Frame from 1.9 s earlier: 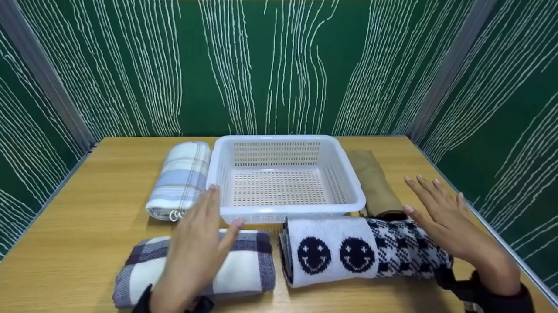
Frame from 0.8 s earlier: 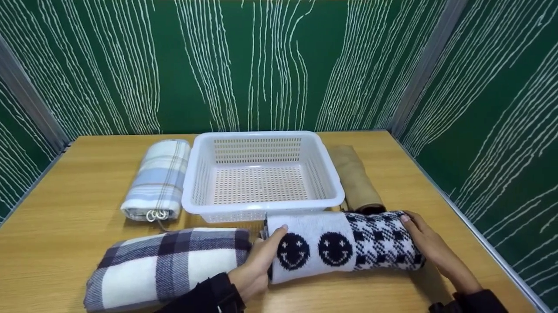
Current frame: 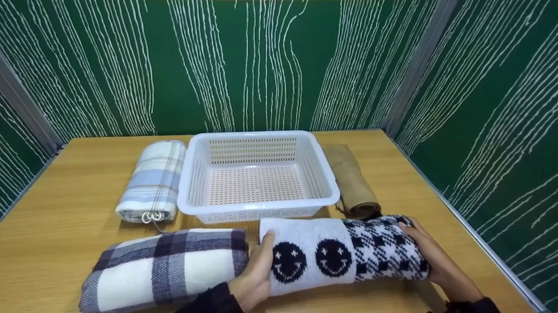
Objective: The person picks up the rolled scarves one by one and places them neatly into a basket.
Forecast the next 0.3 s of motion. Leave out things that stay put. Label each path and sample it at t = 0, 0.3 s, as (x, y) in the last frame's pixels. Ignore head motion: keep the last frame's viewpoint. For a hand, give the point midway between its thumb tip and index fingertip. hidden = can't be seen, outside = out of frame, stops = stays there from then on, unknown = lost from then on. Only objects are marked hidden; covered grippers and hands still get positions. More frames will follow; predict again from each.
left hand: (274, 234) (270, 222)
right hand: (411, 216) (431, 199)

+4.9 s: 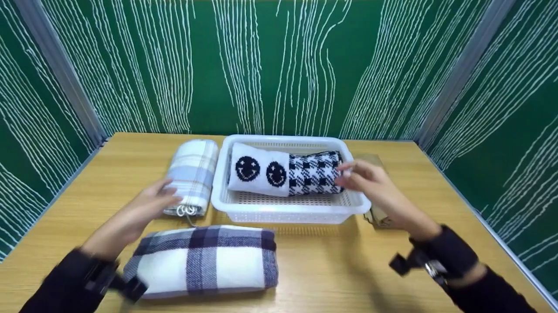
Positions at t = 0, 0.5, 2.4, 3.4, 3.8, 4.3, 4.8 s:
purple and white plaid scarf: (201, 261) (201, 261) (199, 256) (245, 199) (275, 173) (293, 165) (293, 172)
left hand: (187, 185) (149, 235) (149, 239) (182, 179) (213, 153) (235, 147) (243, 156)
right hand: (351, 172) (316, 235) (272, 233) (328, 181) (354, 158) (365, 151) (358, 157)

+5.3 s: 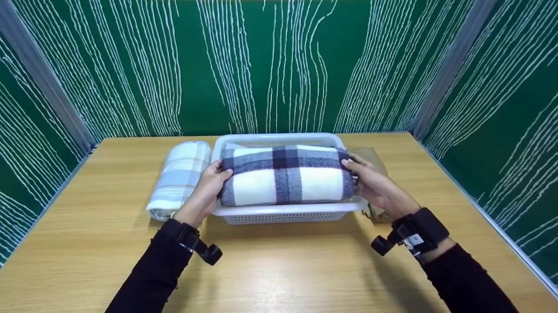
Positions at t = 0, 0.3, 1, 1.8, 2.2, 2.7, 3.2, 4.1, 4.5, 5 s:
light blue and white plaid scarf: (180, 178) (180, 178) (180, 178) (180, 178) (180, 178) (180, 178) (180, 178) (183, 179) (183, 182) (180, 197)
left hand: (239, 163) (236, 164) (247, 171) (246, 183) (250, 186) (237, 177) (188, 171) (199, 181) (198, 186) (196, 202)
right hand: (354, 155) (350, 155) (346, 167) (345, 177) (344, 180) (350, 177) (374, 156) (365, 168) stops

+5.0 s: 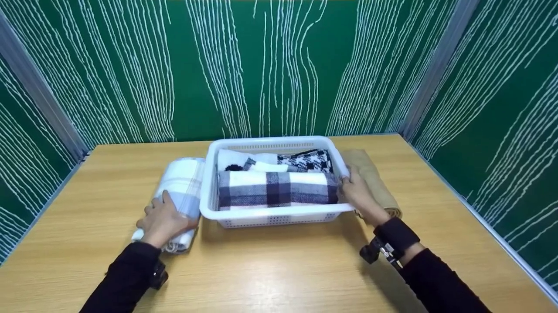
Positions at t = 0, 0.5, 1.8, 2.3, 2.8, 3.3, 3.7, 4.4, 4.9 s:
light blue and white plaid scarf: (174, 202) (171, 218) (160, 262) (160, 276) (176, 282) (208, 277) (236, 272) (272, 264) (281, 263)
left hand: (191, 206) (190, 222) (168, 276) (168, 292) (188, 293) (209, 280) (234, 274) (268, 265) (272, 265)

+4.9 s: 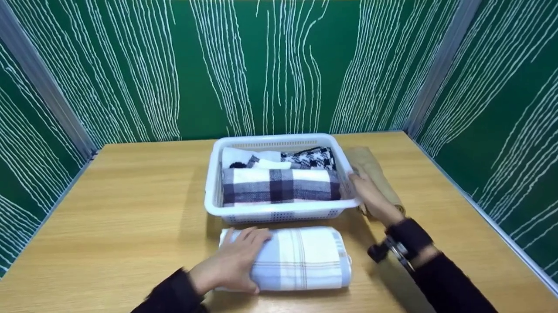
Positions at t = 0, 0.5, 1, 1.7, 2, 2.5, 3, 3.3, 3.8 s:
light blue and white plaid scarf: (284, 258) (282, 258) (282, 257) (285, 265) (289, 265) (287, 222) (283, 159) (284, 136) (281, 136)
left hand: (276, 260) (215, 249) (251, 249) (251, 255) (250, 258) (240, 215) (237, 152) (239, 131) (238, 132)
right hand: (363, 166) (374, 231) (341, 232) (341, 230) (347, 227) (347, 195) (348, 139) (347, 119) (339, 123)

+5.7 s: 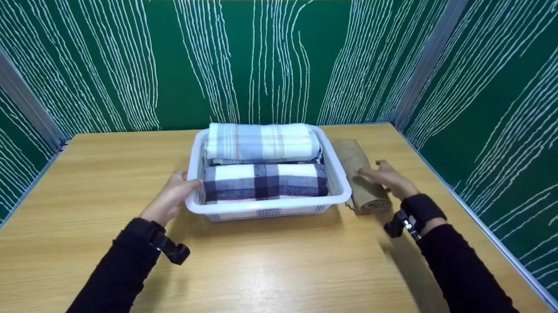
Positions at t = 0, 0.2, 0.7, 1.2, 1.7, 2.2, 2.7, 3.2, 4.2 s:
tan rolled scarf: (360, 175) (359, 174) (359, 175) (369, 193) (382, 213) (391, 233) (386, 253) (361, 263) (282, 265)
right hand: (379, 163) (372, 168) (368, 177) (381, 196) (396, 218) (409, 238) (406, 257) (379, 264) (305, 262)

